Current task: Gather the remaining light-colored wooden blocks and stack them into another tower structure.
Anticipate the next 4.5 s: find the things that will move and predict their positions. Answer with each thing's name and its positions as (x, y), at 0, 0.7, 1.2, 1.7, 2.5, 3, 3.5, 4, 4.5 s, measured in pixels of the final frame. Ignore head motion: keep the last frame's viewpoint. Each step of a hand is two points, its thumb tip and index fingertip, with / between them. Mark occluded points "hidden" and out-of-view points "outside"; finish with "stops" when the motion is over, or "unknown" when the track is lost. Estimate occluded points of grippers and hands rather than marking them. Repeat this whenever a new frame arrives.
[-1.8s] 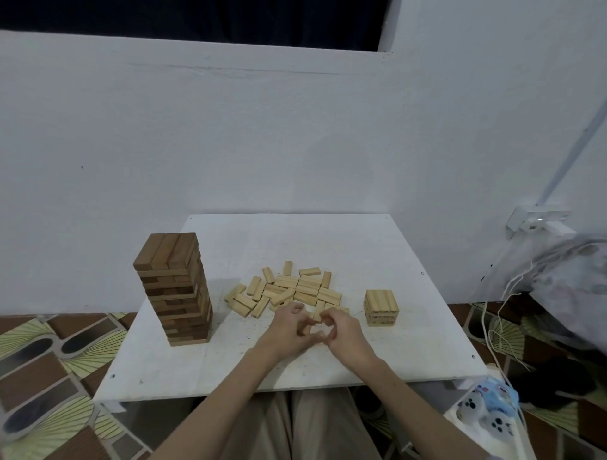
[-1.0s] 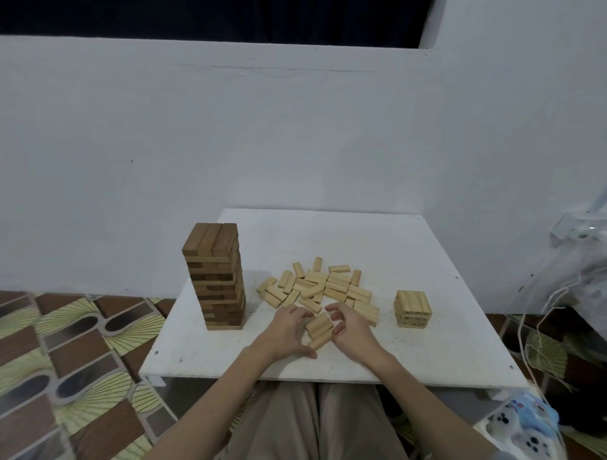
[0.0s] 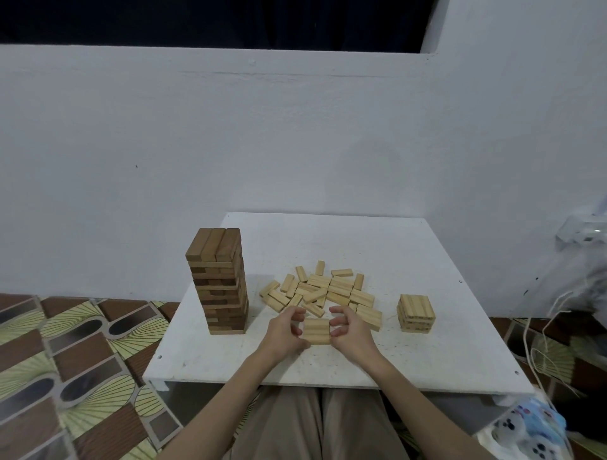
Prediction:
row of three light wooden blocks: (316, 331) (316, 330) (317, 329) (316, 329) (317, 329) (317, 329) (329, 320) (394, 292) (421, 299)
left hand: (311, 345)/(305, 313) (312, 340)/(302, 316) (310, 339)/(300, 317) (311, 339)/(301, 318) (311, 338)/(301, 319) (309, 337)/(301, 320) (322, 328)/(314, 311) (386, 301)/(375, 282) (412, 306)/(401, 289)
right hand: (332, 336)/(328, 312) (330, 334)/(330, 313) (332, 333)/(332, 314) (332, 333)/(331, 317) (330, 333)/(332, 317) (329, 333)/(331, 318) (343, 324)/(345, 308) (409, 301)/(411, 284) (436, 307)/(438, 288)

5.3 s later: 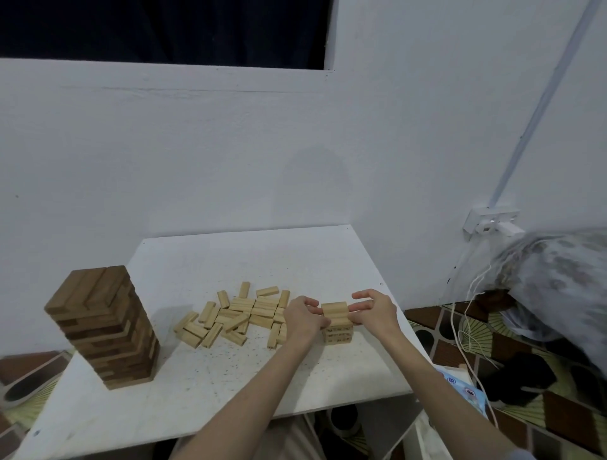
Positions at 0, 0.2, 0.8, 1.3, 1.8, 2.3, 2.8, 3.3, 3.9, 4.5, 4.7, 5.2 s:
left hand: (332, 323)/(318, 306) (331, 323)/(319, 306) (310, 289)/(307, 294) (302, 275)/(306, 297) (303, 271)/(303, 293) (308, 271)/(307, 295) (309, 277)/(308, 303) (310, 277)/(308, 302) (303, 271)/(307, 295) (304, 272)/(307, 293) (308, 273)/(307, 295) (288, 274)/(297, 292)
right hand: (351, 319)/(352, 300) (352, 319)/(353, 300) (363, 307)/(362, 291) (364, 277)/(358, 291) (361, 269)/(353, 288) (360, 270)/(351, 293) (360, 274)/(353, 301) (359, 274)/(354, 296) (359, 267)/(360, 295) (355, 267)/(353, 298) (356, 268)/(347, 295) (327, 272)/(326, 271)

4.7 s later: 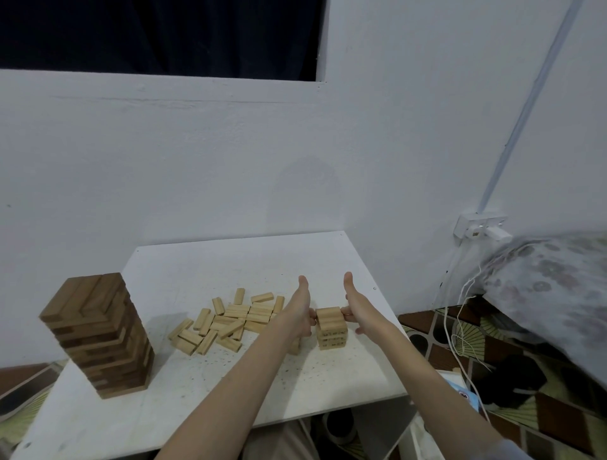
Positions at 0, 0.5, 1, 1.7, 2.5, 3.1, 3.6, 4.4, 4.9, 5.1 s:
row of three light wooden blocks: hidden hidden hidden (277, 350) (264, 358) (267, 356) (260, 359) stops
left hand: (302, 278)/(302, 300) (283, 279)/(292, 297) (239, 336)/(243, 332) (260, 344)/(260, 345) (270, 361)/(251, 335) (271, 370)/(259, 334) (261, 375)/(254, 338) (254, 377)/(247, 331) stops
right hand: (349, 273)/(341, 299) (321, 277)/(320, 276) (277, 334)/(271, 331) (279, 351)/(282, 346) (284, 346)/(285, 329) (271, 356)/(279, 340) (268, 365)/(272, 345) (256, 378)/(258, 341) stops

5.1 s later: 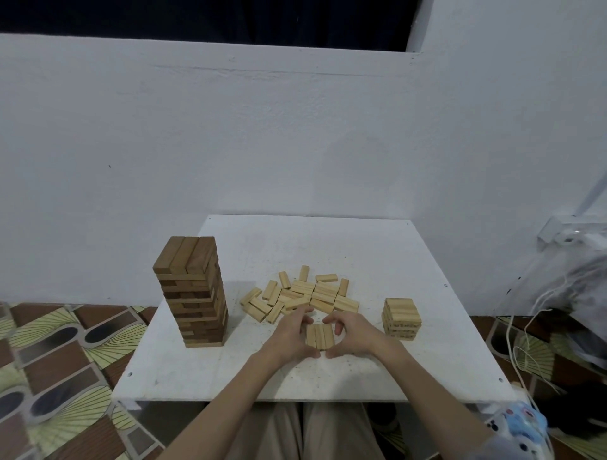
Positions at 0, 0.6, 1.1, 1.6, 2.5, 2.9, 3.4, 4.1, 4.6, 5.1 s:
row of three light wooden blocks: (320, 336) (321, 336) (321, 336) (337, 318) (406, 306) stops
left hand: (324, 356)/(314, 308) (326, 355)/(315, 306) (328, 354)/(316, 305) (343, 335)/(331, 286) (419, 319)/(395, 270) (416, 320)/(392, 272) (412, 292)/(380, 263) (379, 257)/(372, 294) (384, 258)/(372, 294) (388, 260)/(375, 296)
right hand: (324, 354)/(322, 319) (323, 355)/(322, 320) (321, 353)/(320, 324) (338, 335)/(336, 306) (407, 324)/(402, 294) (406, 323)/(399, 293) (417, 316)/(411, 277) (417, 254)/(414, 279) stops

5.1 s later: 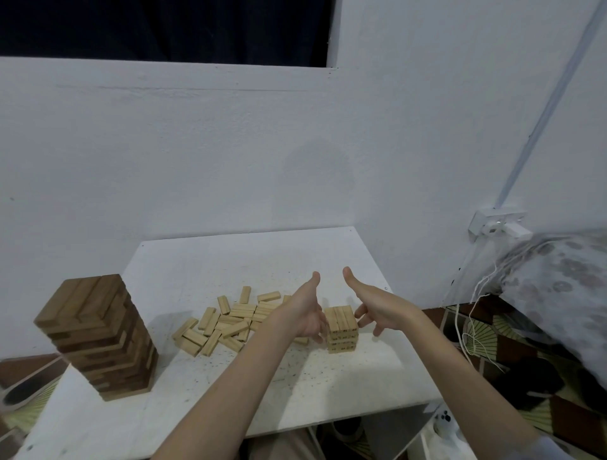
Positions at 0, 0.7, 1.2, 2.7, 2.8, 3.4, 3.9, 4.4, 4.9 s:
row of three light wooden blocks: hidden hidden hidden hidden hidden hidden (203, 351) (210, 351) (209, 362)
left hand: (318, 274)/(313, 311) (310, 273)/(314, 309) (345, 340)/(324, 279) (351, 337)/(328, 278) (339, 333)/(319, 277) (207, 327)/(210, 316) (189, 356)/(200, 323) (184, 364)/(205, 339) (201, 376)/(205, 343)
right hand: (345, 267)/(351, 286) (348, 264)/(353, 287) (349, 341)/(337, 277) (342, 340)/(328, 280) (342, 334)/(326, 277) (260, 319)/(255, 315) (210, 359)/(201, 337) (210, 366)/(214, 353) (197, 388)/(219, 332)

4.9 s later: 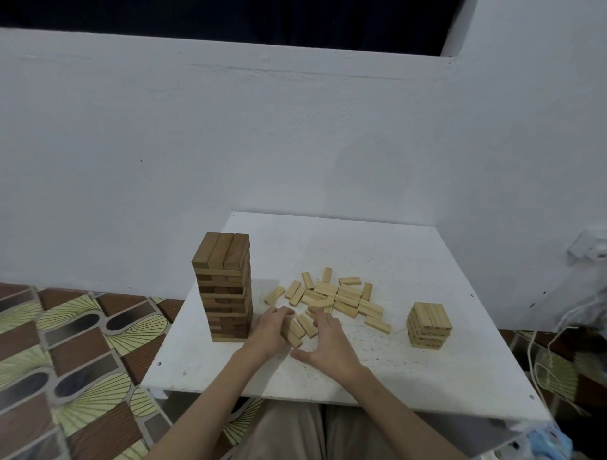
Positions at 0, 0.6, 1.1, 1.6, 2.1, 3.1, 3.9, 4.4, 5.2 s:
row of three light wooden blocks: (298, 329) (308, 333) (334, 338) (338, 339) stops
left hand: (290, 340)/(293, 312) (301, 341)/(297, 308) (323, 345)/(318, 319) (337, 358)/(325, 322) (331, 347)/(322, 320) (330, 344)/(321, 322) (330, 339)/(320, 321) stops
right hand: (289, 349)/(309, 304) (308, 351)/(310, 305) (339, 355)/(332, 312) (343, 353)/(349, 319) (348, 348)/(352, 321) (354, 342)/(355, 321) stops

